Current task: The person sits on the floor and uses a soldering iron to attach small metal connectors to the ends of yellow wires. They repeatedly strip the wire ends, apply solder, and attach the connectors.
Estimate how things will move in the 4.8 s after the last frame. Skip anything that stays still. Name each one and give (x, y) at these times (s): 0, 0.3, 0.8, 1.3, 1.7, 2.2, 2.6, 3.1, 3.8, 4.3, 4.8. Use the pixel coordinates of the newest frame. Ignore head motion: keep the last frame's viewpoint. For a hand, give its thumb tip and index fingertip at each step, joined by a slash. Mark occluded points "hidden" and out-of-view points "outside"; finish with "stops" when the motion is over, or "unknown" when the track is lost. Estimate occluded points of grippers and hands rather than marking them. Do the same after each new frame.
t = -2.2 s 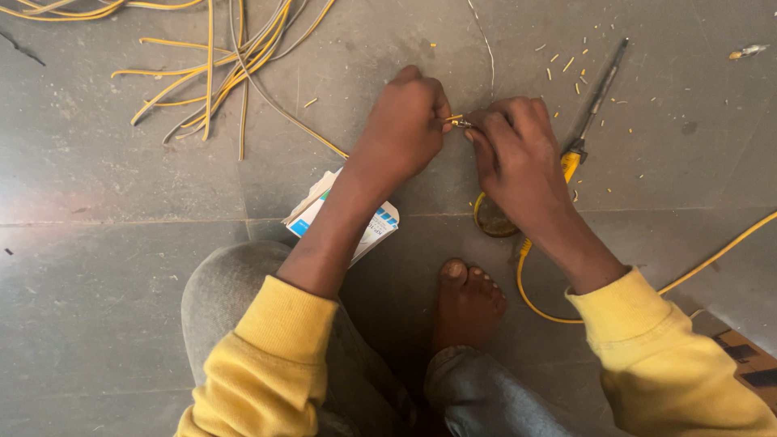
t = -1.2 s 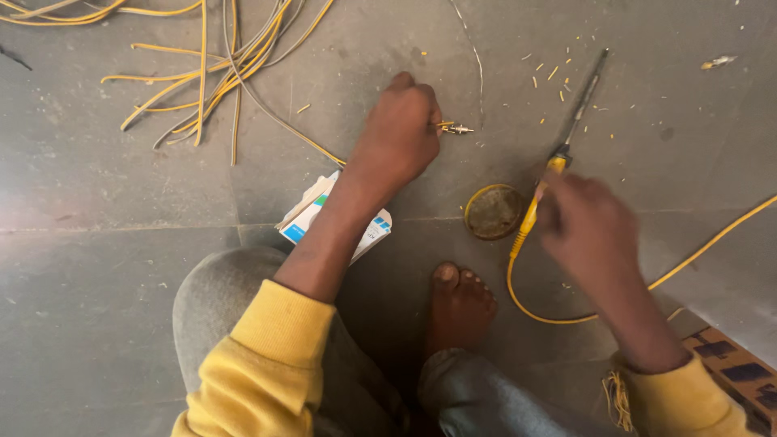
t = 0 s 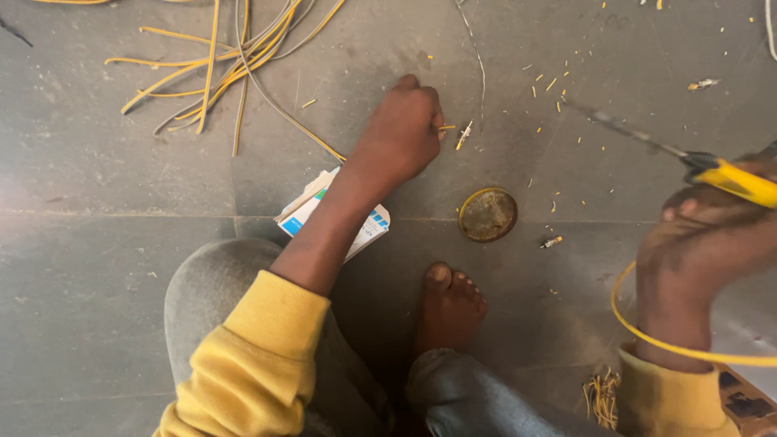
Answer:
yellow soldering iron: (716, 172) (634, 157) (612, 145) (606, 139) (637, 168) (588, 212) (574, 204) (559, 200) (548, 198) (529, 204) (527, 211)
yellow wire with metal connector: (453, 131) (455, 135) (457, 145) (456, 141) (458, 144) stops
left hand: (433, 127)/(434, 125) (437, 135)/(439, 127) (456, 163)/(444, 155) (454, 170)/(444, 162) (450, 163)/(443, 157) stops
right hand: outside/(739, 188) (706, 140)/(670, 146) (675, 125)/(649, 137) (672, 118)/(645, 129) (723, 168)/(694, 175) (663, 236)/(649, 231) (637, 233)/(624, 227) (621, 223)/(615, 220) (607, 219)/(602, 213) (570, 237)/(576, 223) (554, 250)/(565, 236)

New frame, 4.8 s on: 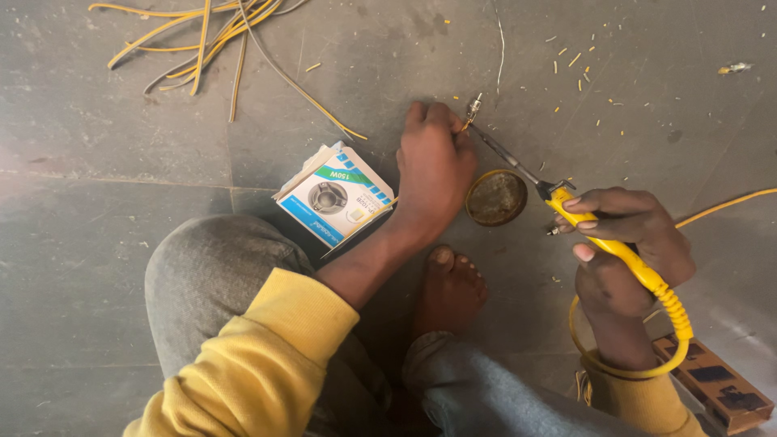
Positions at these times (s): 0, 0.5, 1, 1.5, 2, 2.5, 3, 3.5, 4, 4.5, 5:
yellow soldering iron: (560, 199) (564, 195) (570, 190) (571, 184) (578, 182) (577, 183) (576, 182) stops
right hand: (578, 241)/(590, 225) (592, 234)/(605, 215) (604, 225)/(616, 209) (605, 220)/(613, 202) (618, 217)/(624, 201) (622, 221)/(625, 205) (615, 220)/(618, 203) (608, 220)/(617, 202) (603, 216)/(611, 202) stops

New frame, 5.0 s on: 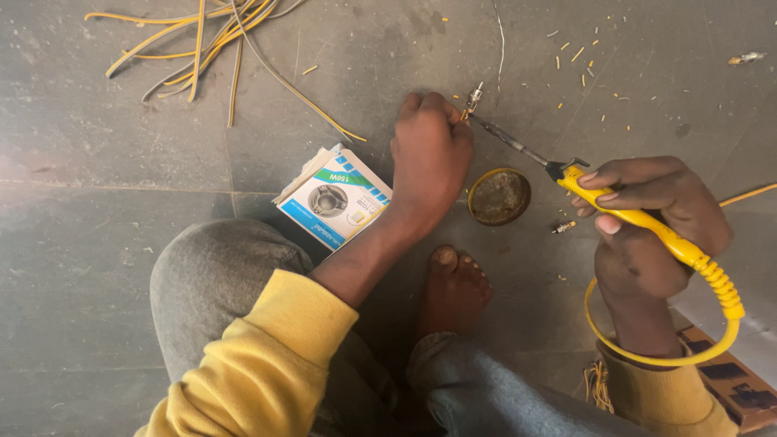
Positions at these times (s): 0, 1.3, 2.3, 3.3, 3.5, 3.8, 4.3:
yellow soldering iron: (571, 177) (591, 176) (603, 170) (629, 153) (630, 155) (627, 158) (597, 179)
right hand: (606, 211)/(613, 195) (630, 205)/(638, 189) (651, 197)/(650, 189) (700, 161)/(686, 172) (703, 165)/(682, 172) (697, 166)/(679, 173) (651, 220)/(646, 205)

